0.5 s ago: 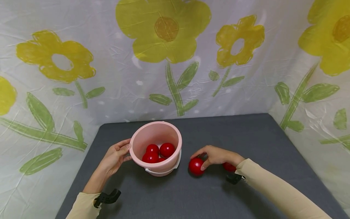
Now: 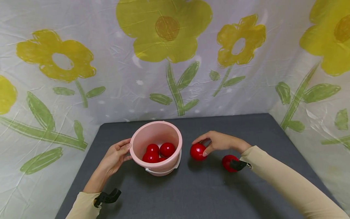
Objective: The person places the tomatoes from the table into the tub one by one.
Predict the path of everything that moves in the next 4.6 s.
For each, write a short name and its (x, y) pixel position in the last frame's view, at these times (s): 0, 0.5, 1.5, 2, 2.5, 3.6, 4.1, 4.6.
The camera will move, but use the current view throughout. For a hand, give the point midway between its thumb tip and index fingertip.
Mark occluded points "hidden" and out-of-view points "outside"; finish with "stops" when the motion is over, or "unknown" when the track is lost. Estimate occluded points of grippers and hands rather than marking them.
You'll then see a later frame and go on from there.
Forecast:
red tomato: (199, 152) (195, 134) (162, 123) (154, 129) (158, 143) stops
right hand: (194, 149) (190, 131) (157, 119) (149, 125) (146, 128) (166, 122) (200, 128) (219, 149)

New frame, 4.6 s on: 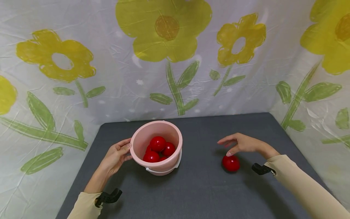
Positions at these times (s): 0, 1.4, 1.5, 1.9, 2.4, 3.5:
red tomato: (231, 163) (228, 157) (227, 154) (221, 141) (207, 129) (166, 125)
right hand: (219, 148) (222, 153) (221, 151) (214, 138) (200, 125) (159, 121)

